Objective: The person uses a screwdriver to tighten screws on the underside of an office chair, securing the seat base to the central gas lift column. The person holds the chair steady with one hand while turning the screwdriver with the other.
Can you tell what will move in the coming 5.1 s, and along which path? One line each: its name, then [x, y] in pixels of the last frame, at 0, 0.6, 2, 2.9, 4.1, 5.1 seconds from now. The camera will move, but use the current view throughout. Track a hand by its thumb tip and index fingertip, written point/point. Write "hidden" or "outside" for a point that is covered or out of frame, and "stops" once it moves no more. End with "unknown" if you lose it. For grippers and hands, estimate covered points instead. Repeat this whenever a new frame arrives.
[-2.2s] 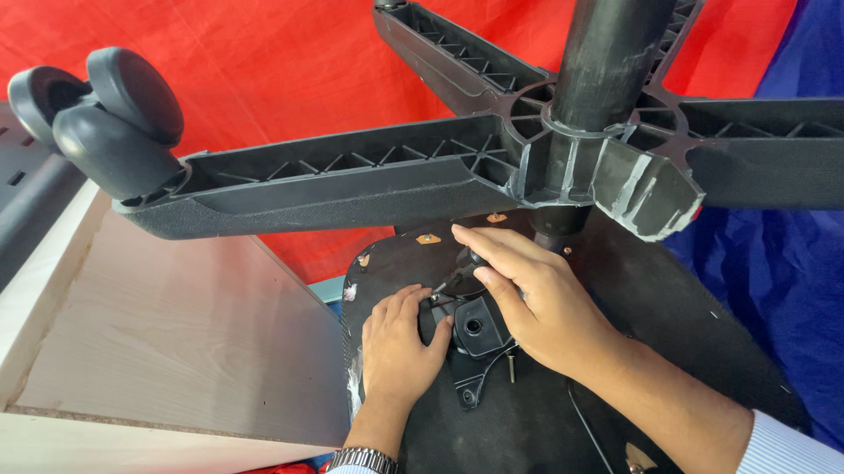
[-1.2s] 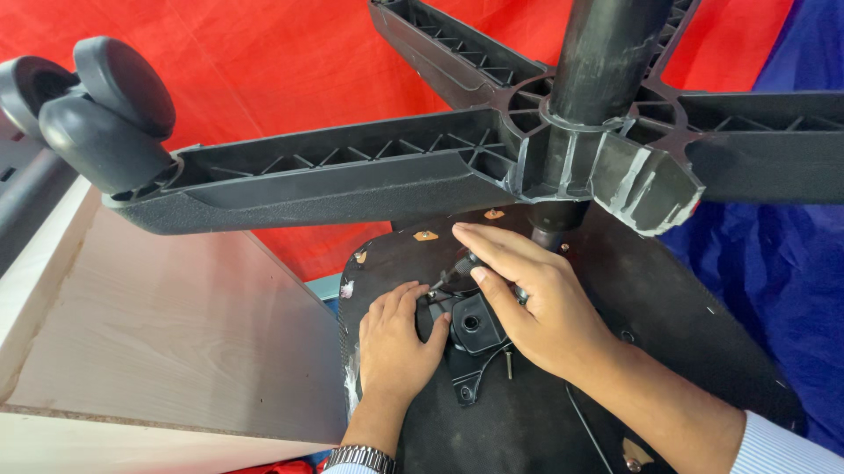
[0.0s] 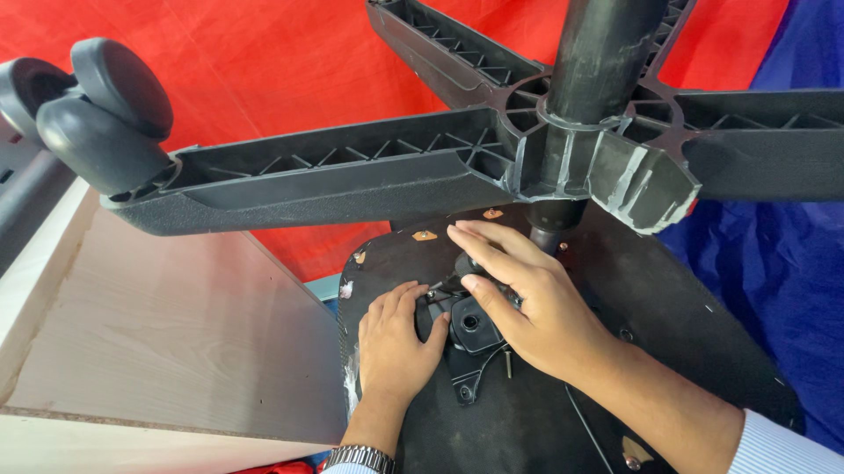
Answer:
black-handled screwdriver: [458, 275] [459, 274] [451, 289] [514, 307] [494, 339] [493, 342]
right hand: [468, 281]/[451, 229] [465, 291]/[454, 230] [472, 303]/[439, 267] [551, 324]/[548, 300] [549, 355]/[537, 334] [552, 353]/[538, 335]

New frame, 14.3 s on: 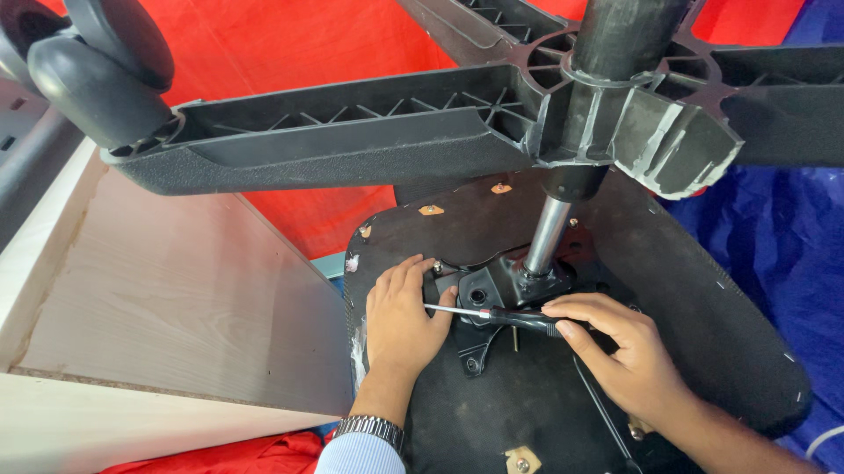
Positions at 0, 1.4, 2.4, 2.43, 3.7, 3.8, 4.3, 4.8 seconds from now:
black-handled screwdriver: [502, 316] [503, 317] [503, 316] [502, 316] [513, 315] [517, 314] [516, 268] [494, 262]
right hand: [562, 328]/[548, 311] [562, 328]/[549, 310] [561, 328]/[548, 312] [561, 328]/[548, 311] [586, 326]/[575, 309] [592, 324]/[581, 306] [575, 288]/[576, 266] [526, 276]/[528, 255]

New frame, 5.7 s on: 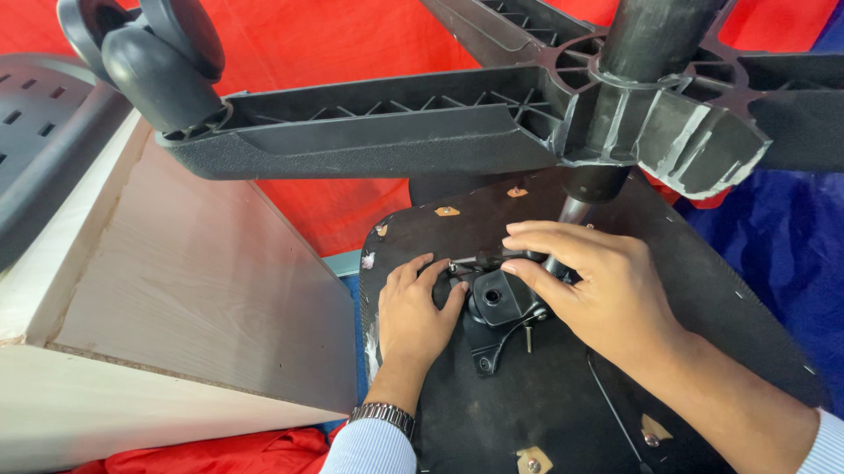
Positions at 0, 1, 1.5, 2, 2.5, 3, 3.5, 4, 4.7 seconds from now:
black-handled screwdriver: [498, 258] [484, 246] [483, 246] [485, 246] [484, 246] [481, 244] [477, 239] [476, 248] [478, 249]
right hand: [511, 269]/[515, 239] [484, 260]/[485, 192] [484, 258]/[478, 214] [510, 243]/[500, 209] [507, 245]/[498, 211] [498, 245]/[491, 205] [494, 237]/[479, 197] [492, 251]/[478, 214] [491, 248]/[477, 213]

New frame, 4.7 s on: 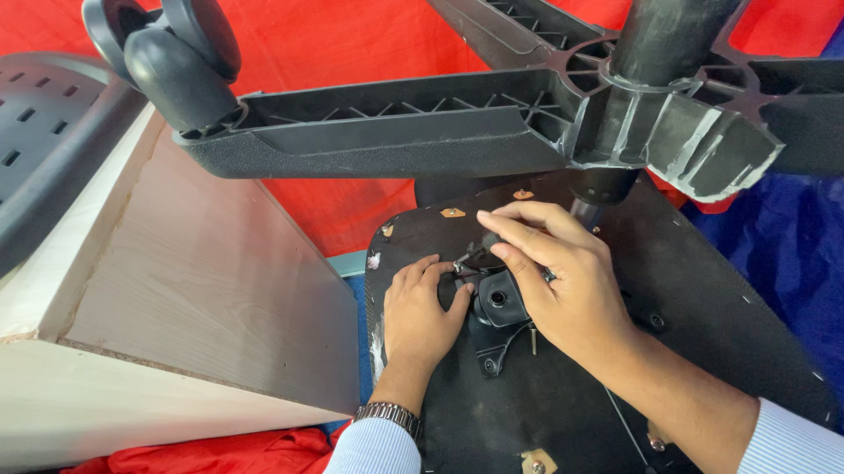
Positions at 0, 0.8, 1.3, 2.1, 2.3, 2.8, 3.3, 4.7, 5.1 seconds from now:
black-handled screwdriver: [484, 250] [486, 244] [489, 248] [561, 314] [558, 327] stops
left hand: [467, 290]/[449, 269] [467, 290]/[449, 268] [467, 290]/[449, 269] [454, 279]/[454, 266] [453, 272]/[453, 257] [464, 271]/[445, 259] [459, 272]/[451, 270] [459, 272]/[454, 268] [470, 270]/[442, 267]
right hand: [497, 249]/[483, 215] [503, 249]/[493, 209] [515, 248]/[507, 215] [627, 330]/[631, 304] [631, 331]/[618, 302] [600, 341]/[597, 308] [601, 337]/[599, 314] stops

